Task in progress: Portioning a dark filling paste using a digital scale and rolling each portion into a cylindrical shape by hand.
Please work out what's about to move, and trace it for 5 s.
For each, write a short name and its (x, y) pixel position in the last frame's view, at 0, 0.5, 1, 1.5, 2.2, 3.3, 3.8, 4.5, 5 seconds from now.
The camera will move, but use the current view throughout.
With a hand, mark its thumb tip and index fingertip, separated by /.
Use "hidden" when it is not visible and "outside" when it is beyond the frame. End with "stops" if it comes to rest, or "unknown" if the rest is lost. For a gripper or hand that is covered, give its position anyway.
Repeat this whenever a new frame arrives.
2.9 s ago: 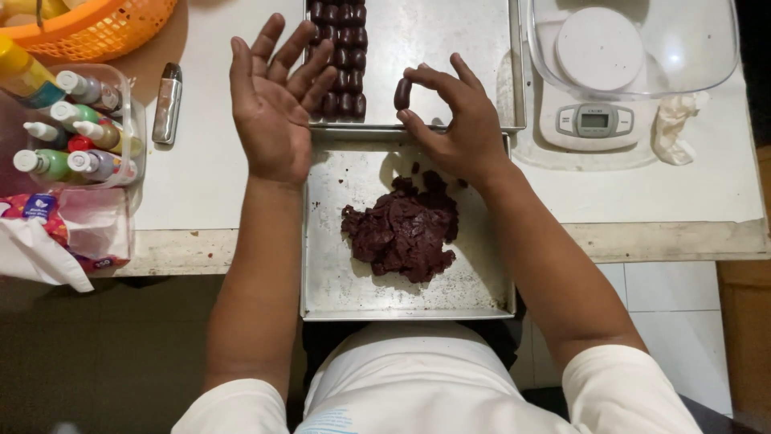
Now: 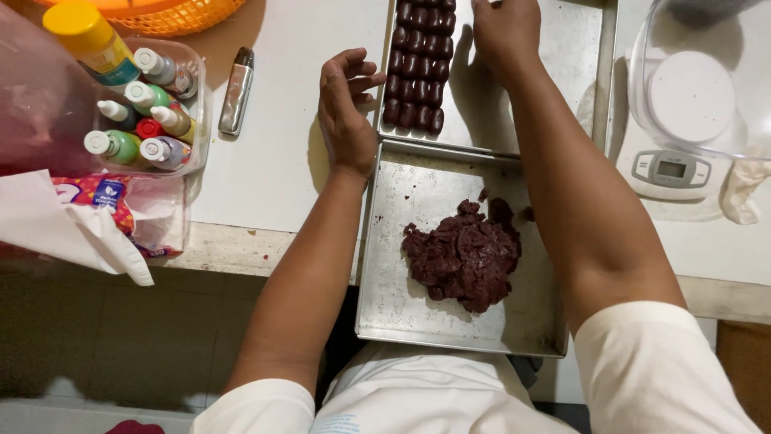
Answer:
small portion of dark paste: (500, 211) (500, 211) (500, 211) (500, 211) (494, 206) (515, 218) (534, 202) hidden hidden
left hand: (330, 70)/(366, 55) (382, 76)/(384, 66) (381, 81)/(378, 77) (382, 84)/(379, 81) (338, 105)/(387, 86) (317, 125)/(386, 89) (312, 100)/(366, 73) (502, 175)/(554, 129) (500, 284)/(506, 211)

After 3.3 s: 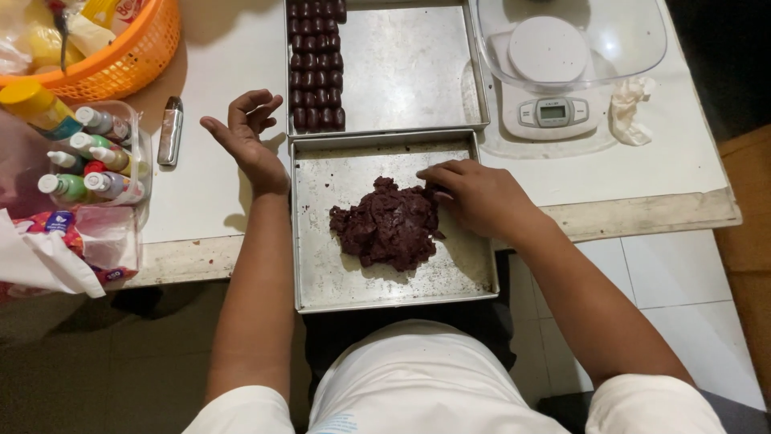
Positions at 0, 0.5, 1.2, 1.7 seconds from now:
small portion of dark paste: (431, 189) (439, 170) hidden hidden
left hand: (203, 126)/(265, 94) (197, 109)/(246, 85) (341, 125)/(378, 84) (353, 206)/(351, 151)
right hand: (441, 196)/(428, 184) (437, 180)/(426, 163) (352, 134)/(333, 80) (355, 204)/(331, 135)

